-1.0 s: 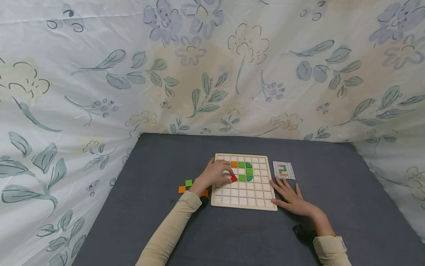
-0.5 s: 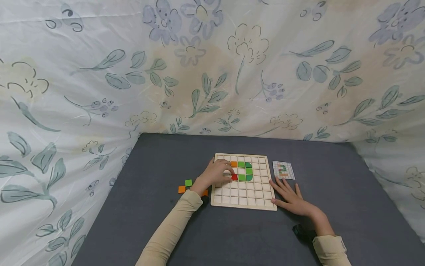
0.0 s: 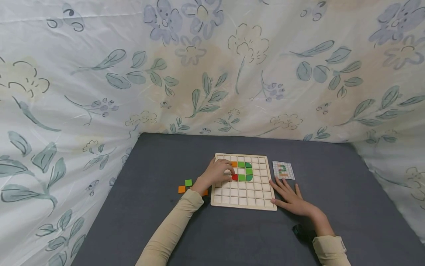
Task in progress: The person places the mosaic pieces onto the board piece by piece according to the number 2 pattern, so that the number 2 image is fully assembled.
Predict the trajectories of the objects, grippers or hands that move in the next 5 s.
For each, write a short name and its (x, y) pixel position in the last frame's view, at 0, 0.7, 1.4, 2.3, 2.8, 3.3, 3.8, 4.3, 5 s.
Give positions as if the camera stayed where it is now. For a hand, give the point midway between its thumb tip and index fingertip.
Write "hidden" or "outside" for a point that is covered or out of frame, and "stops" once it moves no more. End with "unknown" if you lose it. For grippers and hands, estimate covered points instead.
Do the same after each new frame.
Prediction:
green square mosaic piece: (189, 183) (189, 183) hidden hidden hidden (189, 182) (188, 182) (189, 181) (197, 179)
left hand: (235, 179) (233, 180) (221, 177) (206, 179) (198, 180) (192, 184) (190, 184) (190, 183) (197, 182)

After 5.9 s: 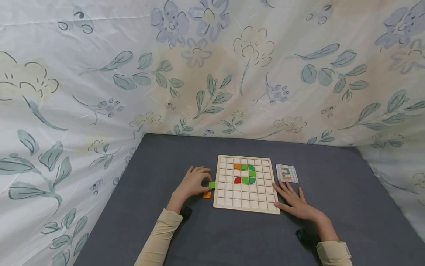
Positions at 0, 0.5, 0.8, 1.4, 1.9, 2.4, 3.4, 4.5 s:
green square mosaic piece: (212, 185) (219, 185) (224, 185) (232, 187) (236, 187) stops
left hand: (213, 187) (220, 187) (224, 187) (233, 188) (238, 187) (238, 187) (229, 186) (208, 183)

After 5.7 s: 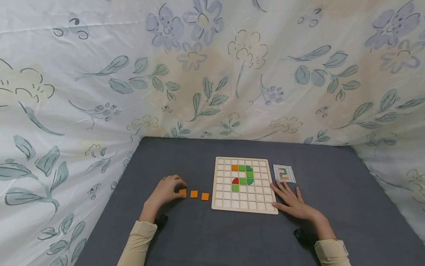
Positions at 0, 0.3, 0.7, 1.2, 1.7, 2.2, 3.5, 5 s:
orange square mosaic piece: (183, 193) (182, 192) (182, 193) (185, 193) (192, 191) (201, 190) (220, 191) (234, 195)
left hand: (187, 193) (185, 194) (184, 195) (187, 195) (194, 193) (203, 192) (222, 193) (238, 198)

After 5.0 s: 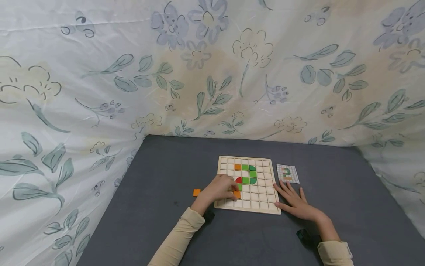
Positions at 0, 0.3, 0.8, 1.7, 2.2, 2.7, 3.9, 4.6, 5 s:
left hand: (240, 198) (238, 196) (237, 195) (226, 194) (218, 193) (210, 192) (198, 195) (200, 194) (204, 194)

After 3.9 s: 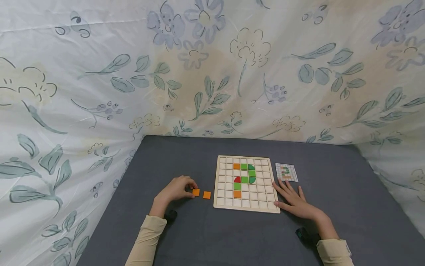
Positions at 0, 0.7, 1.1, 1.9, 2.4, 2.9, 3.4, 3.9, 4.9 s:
orange square mosaic piece: (196, 192) (198, 192) (202, 192) (216, 191) (223, 193) (229, 193) (236, 193) (242, 194) (246, 195)
left hand: (197, 195) (199, 194) (203, 194) (218, 193) (224, 195) (231, 195) (238, 196) (244, 197) (247, 198)

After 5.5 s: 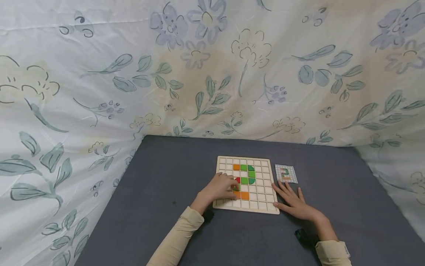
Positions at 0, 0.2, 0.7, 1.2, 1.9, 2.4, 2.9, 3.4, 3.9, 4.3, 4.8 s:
orange square mosaic piece: (206, 196) (206, 196) (206, 196) (206, 196) (206, 196) (207, 195) (207, 195) (213, 193) (219, 192) (225, 193) (234, 193)
left hand: (240, 196) (237, 196) (230, 195) (220, 195) (212, 197) (209, 198) (210, 197) (216, 195) (222, 194) (228, 196) (237, 196)

